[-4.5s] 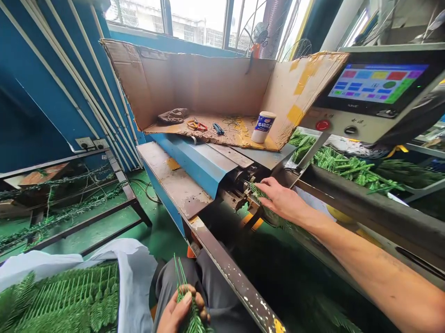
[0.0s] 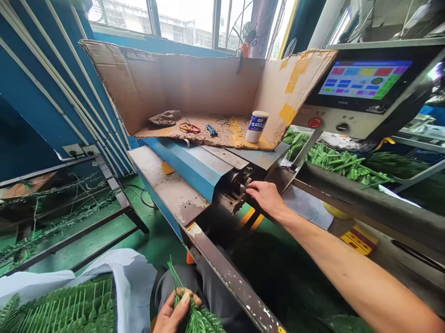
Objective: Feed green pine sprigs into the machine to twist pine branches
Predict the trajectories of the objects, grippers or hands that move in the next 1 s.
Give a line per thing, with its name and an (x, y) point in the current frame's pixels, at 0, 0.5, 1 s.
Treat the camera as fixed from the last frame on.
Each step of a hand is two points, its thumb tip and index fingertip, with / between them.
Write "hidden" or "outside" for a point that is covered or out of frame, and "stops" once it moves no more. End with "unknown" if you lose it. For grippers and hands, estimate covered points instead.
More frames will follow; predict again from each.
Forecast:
bunch of green pine sprigs: hidden (197, 316) (208, 315)
right hand: (249, 192)/(247, 192) (237, 197)/(247, 182) (203, 312)/(196, 269)

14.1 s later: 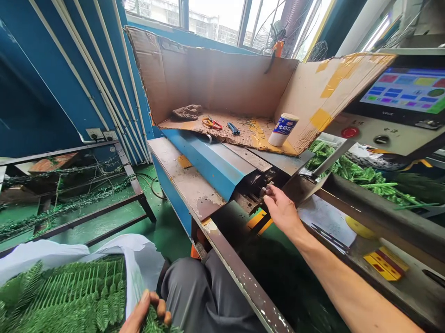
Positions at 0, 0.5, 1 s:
right hand: (266, 194)/(264, 183) (258, 202)/(271, 185) (258, 201)/(270, 185)

